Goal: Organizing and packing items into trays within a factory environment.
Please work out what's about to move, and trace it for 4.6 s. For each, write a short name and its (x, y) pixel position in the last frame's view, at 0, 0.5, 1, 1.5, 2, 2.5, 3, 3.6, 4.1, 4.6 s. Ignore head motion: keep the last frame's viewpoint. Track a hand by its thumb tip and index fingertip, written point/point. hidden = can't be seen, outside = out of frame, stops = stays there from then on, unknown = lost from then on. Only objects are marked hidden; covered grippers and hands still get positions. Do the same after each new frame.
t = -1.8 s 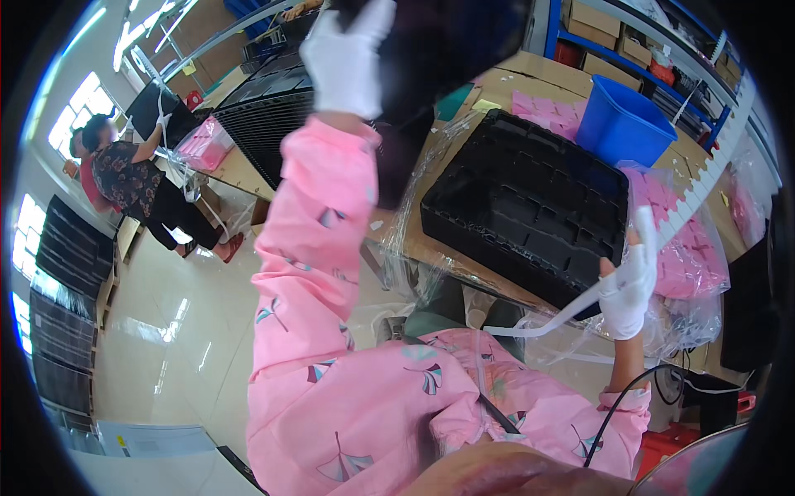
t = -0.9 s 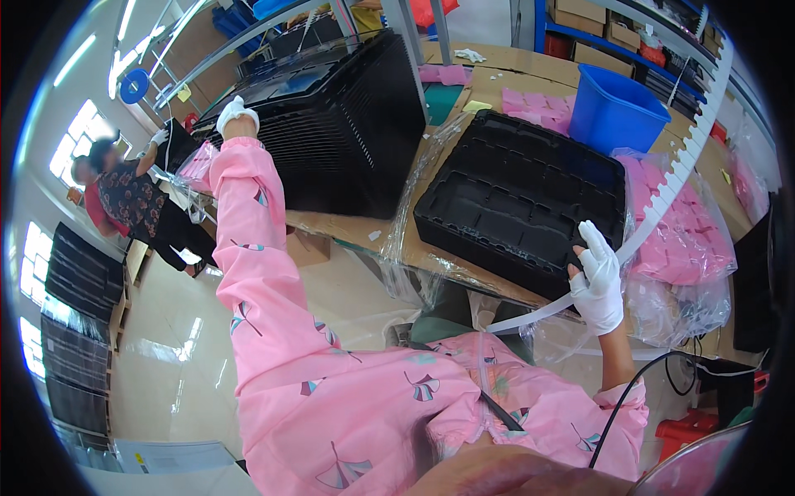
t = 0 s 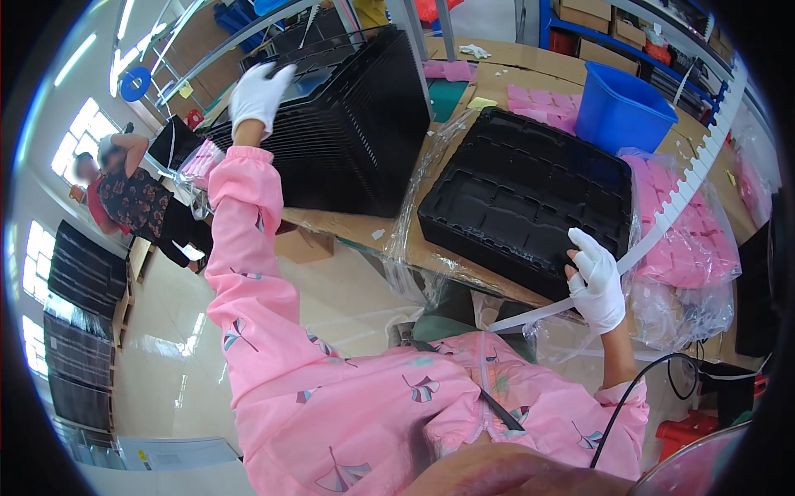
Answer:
long white sticker backing strip: (658, 227) (658, 227) (658, 227) (658, 227) (658, 227) (658, 227) (658, 227) (637, 217) (574, 247) (594, 247)
left hand: (290, 71)/(270, 64) (345, 67)/(341, 64) (349, 61)/(346, 54) (348, 65)/(345, 61) (368, 60)/(355, 56) (378, 64)/(359, 64) (589, 159)/(591, 140) (655, 180)/(643, 169) (593, 214)/(588, 214) (610, 216)/(602, 216)
right hand: (574, 270)/(573, 255) (571, 279)/(573, 267) (575, 286)/(577, 277) (574, 284)/(576, 275) (573, 287)/(576, 278) (584, 285)/(586, 274) (671, 219)/(681, 208) (594, 234)/(597, 236) (594, 253)/(611, 231) (598, 237)/(610, 225)

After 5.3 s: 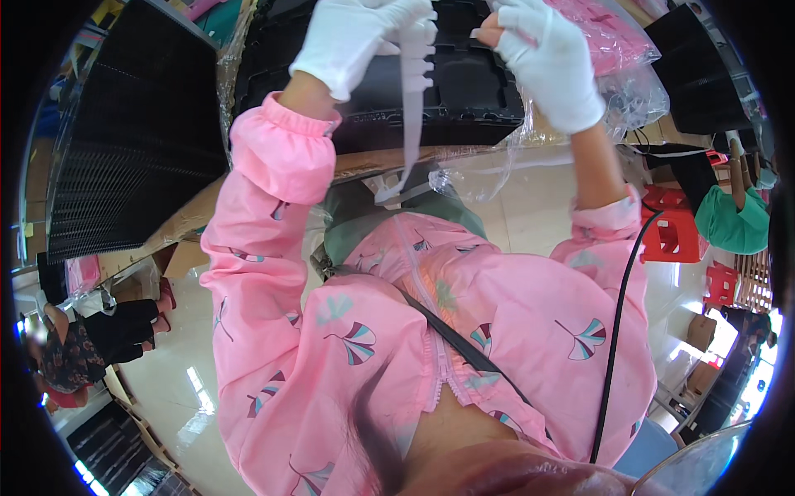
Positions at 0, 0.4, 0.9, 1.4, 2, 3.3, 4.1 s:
long white sticker backing strip: (416, 56) (389, 63) (384, 60) (397, 55) (386, 66) (415, 54) (384, 52)
small white sticker tab: (477, 33) (476, 90) (473, 93) hidden hidden hidden hidden
small white sticker tab: hidden hidden hidden hidden (400, 60) (274, 115) (274, 111)
left hand: outside/(424, 4) (415, 5)/(415, 11) (416, 5)/(419, 12) (428, 12)/(426, 16) (427, 21)/(423, 29) (445, 75)/(457, 79) (426, 14)/(430, 11)
right hand: (492, 38)/(494, 31) (487, 80)/(482, 82) (482, 78)/(470, 69) (430, 56)/(433, 42) (419, 60)/(419, 60) (288, 101)/(289, 98) (429, 60)/(428, 46)

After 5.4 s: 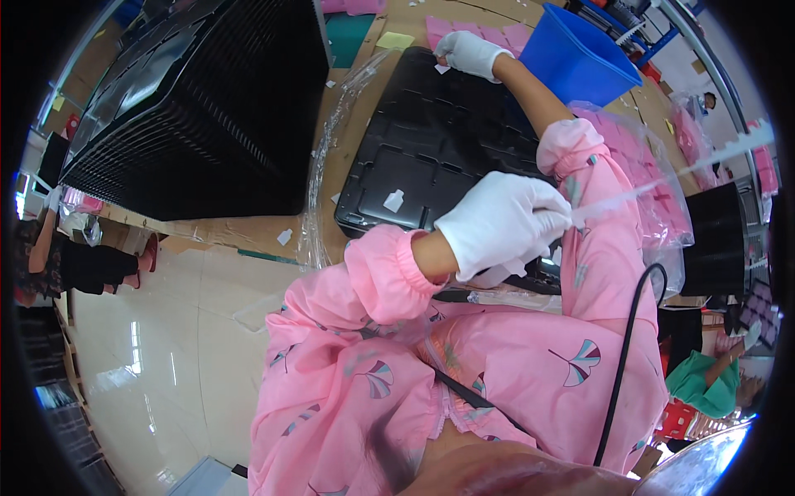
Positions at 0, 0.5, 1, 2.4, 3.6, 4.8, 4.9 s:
long white sticker backing strip: (590, 211) (578, 220) (543, 196) (546, 164) (610, 256) stops
small white sticker tab: (441, 68) (422, 72) (431, 70) (431, 70) (431, 70) hidden hidden
left hand: (563, 222)/(566, 221) (547, 224)/(550, 226) (567, 177)/(568, 179) (540, 169)/(532, 169) (500, 230)/(497, 212) (501, 243)/(500, 227) (502, 243)/(500, 228)
right hand: (444, 60)/(440, 60) (428, 63)/(424, 57) (584, 201)/(594, 184) (576, 126)/(572, 121) (562, 237)/(559, 230) (566, 244)/(562, 243) (567, 246)/(562, 245)

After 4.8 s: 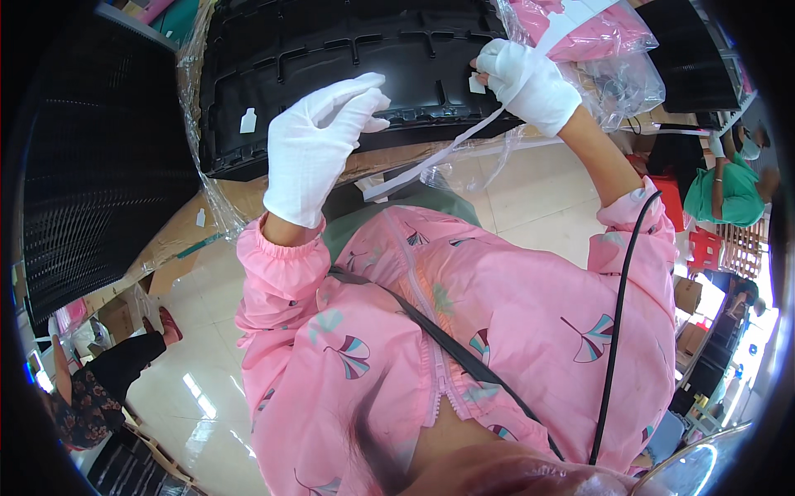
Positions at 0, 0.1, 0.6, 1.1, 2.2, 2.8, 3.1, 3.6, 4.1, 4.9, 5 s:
left hand: (373, 96)/(371, 81) (374, 96)/(372, 82) (373, 96)/(371, 82) (372, 101)/(370, 84) (267, 184)/(281, 157) (241, 194)/(252, 166) (238, 195)/(250, 167) (235, 197)/(247, 170) (229, 203)/(241, 175) (225, 205)/(236, 179) (225, 206)/(236, 180)
right hand: (490, 72)/(484, 72) (492, 73)/(486, 75) (487, 76)/(488, 75) (489, 84)/(490, 82) (277, 87)/(274, 85) (277, 92)/(277, 90) (281, 89)/(281, 87) (284, 90)/(281, 89) (284, 88)/(283, 86) stops

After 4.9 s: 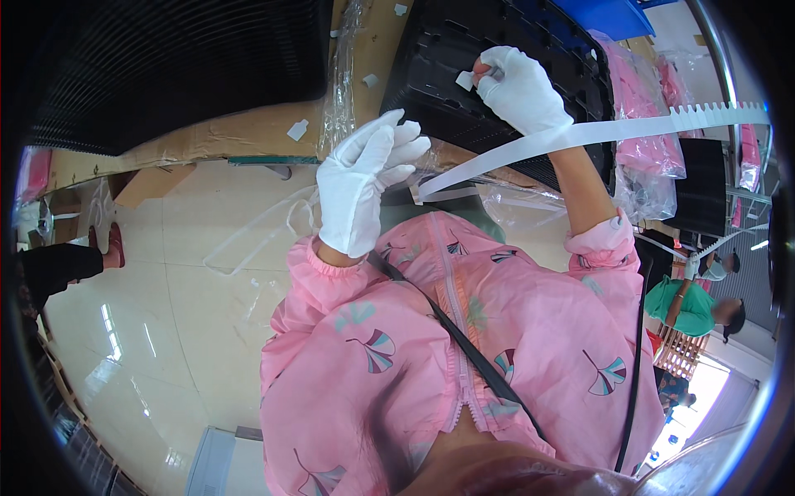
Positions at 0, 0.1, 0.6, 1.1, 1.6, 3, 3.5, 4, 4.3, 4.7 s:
left hand: (383, 132)/(393, 114) (382, 132)/(392, 114) (384, 133)/(394, 116) (396, 135)/(405, 117) (405, 138)/(412, 122) (510, 32)/(507, 27) stops
right hand: (485, 77)/(479, 70) (485, 76)/(478, 69) (483, 75)/(477, 71) (481, 77)/(475, 75) (474, 77)/(470, 76) outside stops

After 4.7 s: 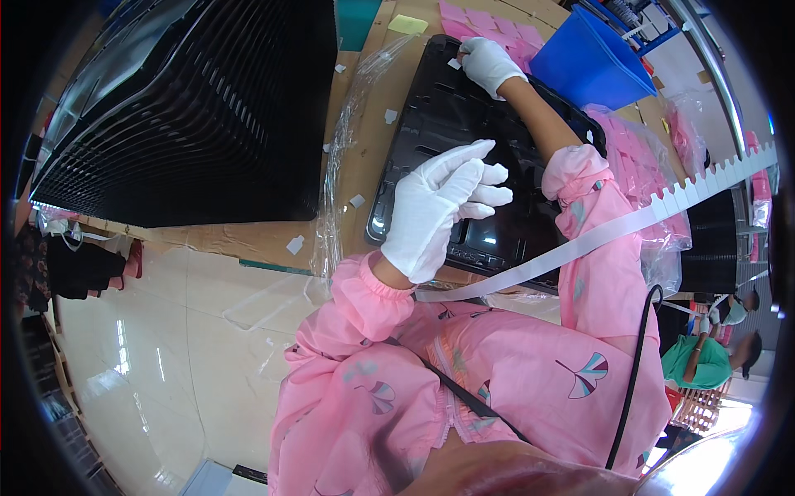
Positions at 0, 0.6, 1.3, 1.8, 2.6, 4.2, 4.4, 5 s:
right hand: (460, 58)/(461, 59) (460, 66)/(458, 63) (532, 180)/(520, 169) (587, 127)/(583, 121) (583, 130)/(580, 128) (581, 139)/(584, 138) (582, 129)/(582, 129) (584, 136)/(585, 136)

